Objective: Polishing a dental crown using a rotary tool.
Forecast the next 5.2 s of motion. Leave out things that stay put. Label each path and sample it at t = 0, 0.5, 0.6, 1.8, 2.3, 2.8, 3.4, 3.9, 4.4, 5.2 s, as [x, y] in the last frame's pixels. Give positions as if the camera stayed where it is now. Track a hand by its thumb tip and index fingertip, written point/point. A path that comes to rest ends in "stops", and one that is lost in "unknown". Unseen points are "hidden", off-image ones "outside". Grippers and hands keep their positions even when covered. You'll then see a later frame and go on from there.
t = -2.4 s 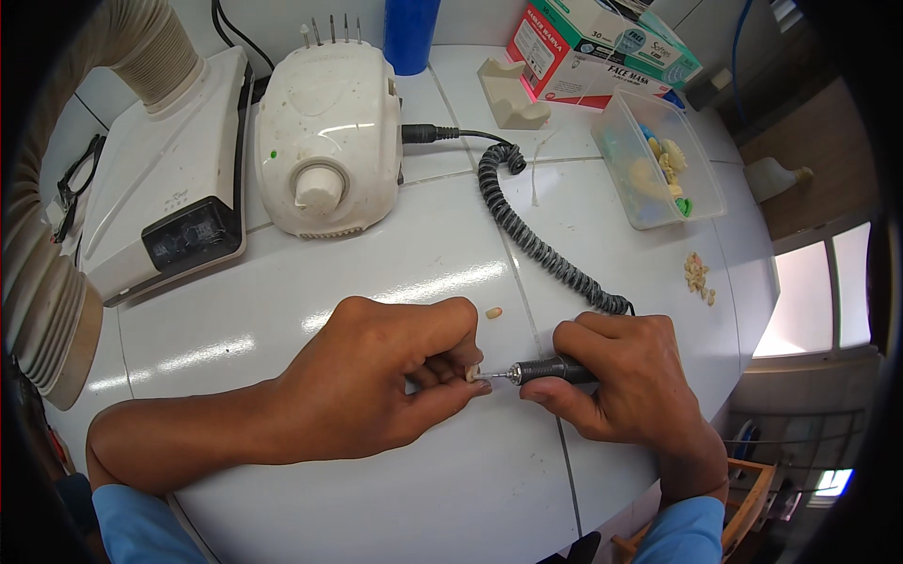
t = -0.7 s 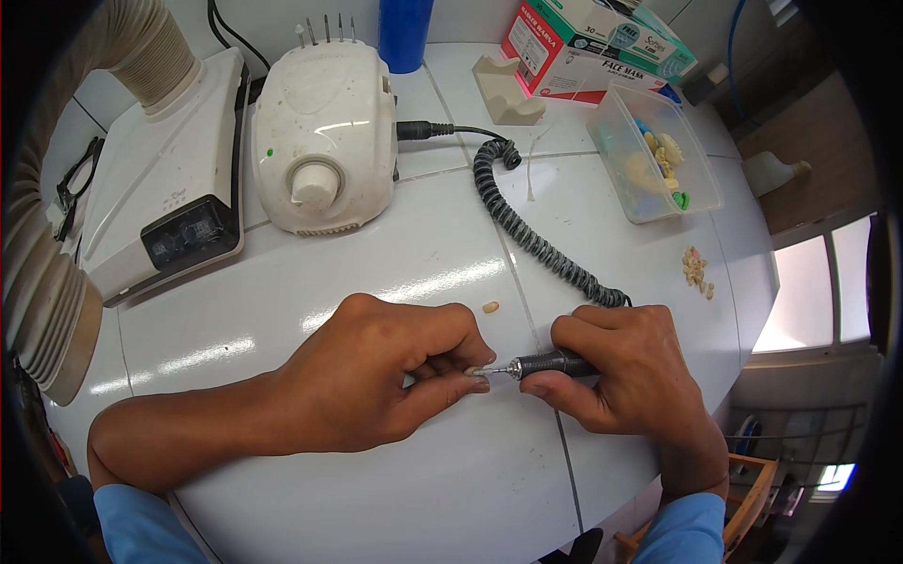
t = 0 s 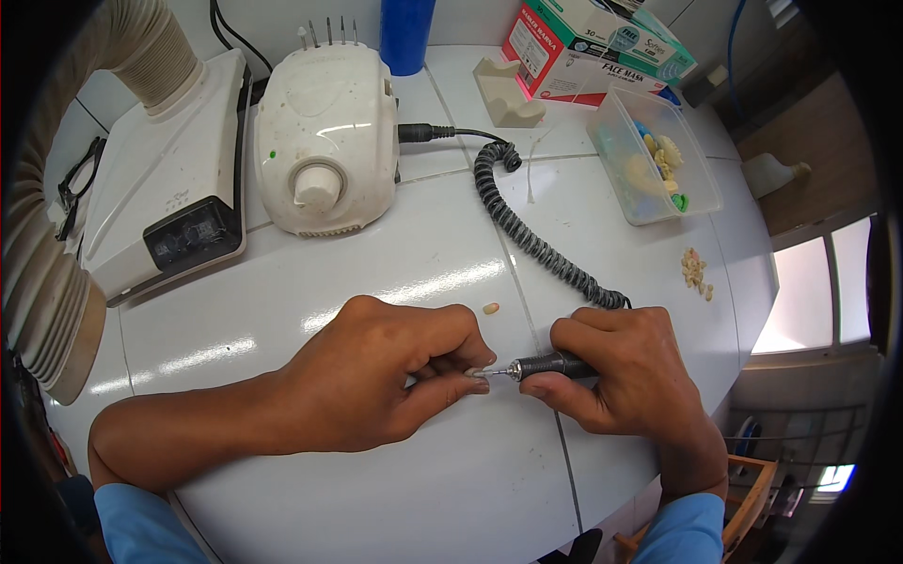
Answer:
left hand: [470, 389]/[469, 367] [471, 391]/[467, 367] [468, 392]/[465, 368] [475, 397]/[460, 371] [480, 400]/[457, 373] [480, 399]/[450, 373] stops

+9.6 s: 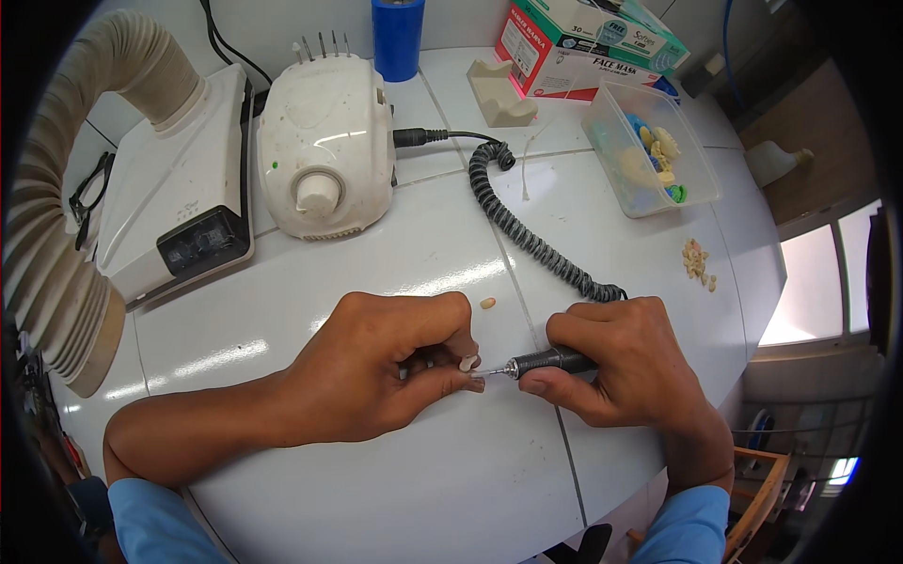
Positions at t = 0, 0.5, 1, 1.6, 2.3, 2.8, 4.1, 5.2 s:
left hand: [468, 384]/[448, 362] [473, 374]/[451, 343] [476, 366]/[450, 339] [475, 368]/[450, 341] [476, 372]/[451, 343] [471, 372]/[451, 344] stops
right hand: [520, 380]/[575, 359] [519, 368]/[575, 356] [514, 361]/[568, 352] unknown

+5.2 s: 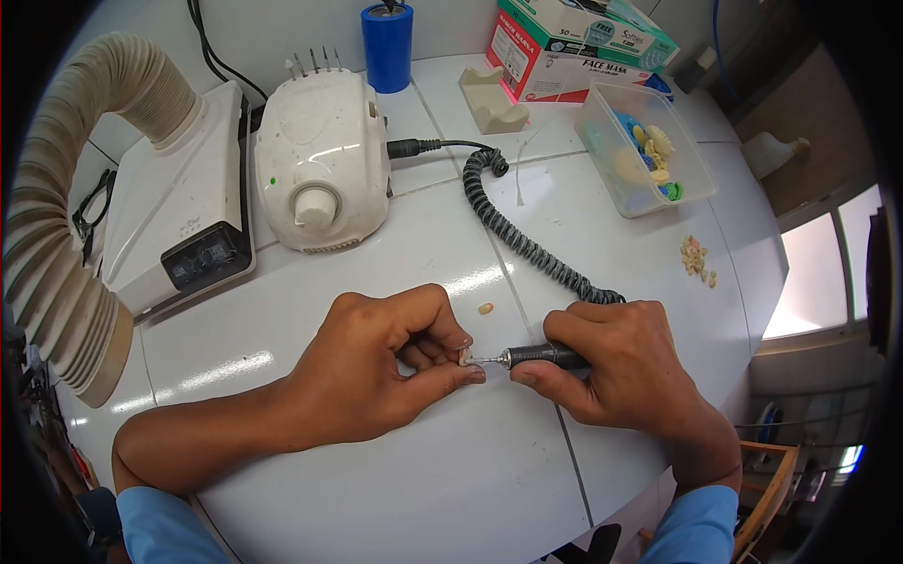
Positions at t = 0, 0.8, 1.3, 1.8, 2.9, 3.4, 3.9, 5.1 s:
black rotary handpiece: [547, 357] [547, 354] [546, 357] [545, 359] [546, 354] [548, 356] [559, 348] [560, 320]
left hand: [467, 376]/[448, 350] [468, 376]/[445, 351] [468, 376]/[446, 352] [468, 376]/[447, 353] [470, 379]/[446, 357] [471, 381]/[449, 357] [465, 377]/[451, 355] [414, 335]/[445, 316]

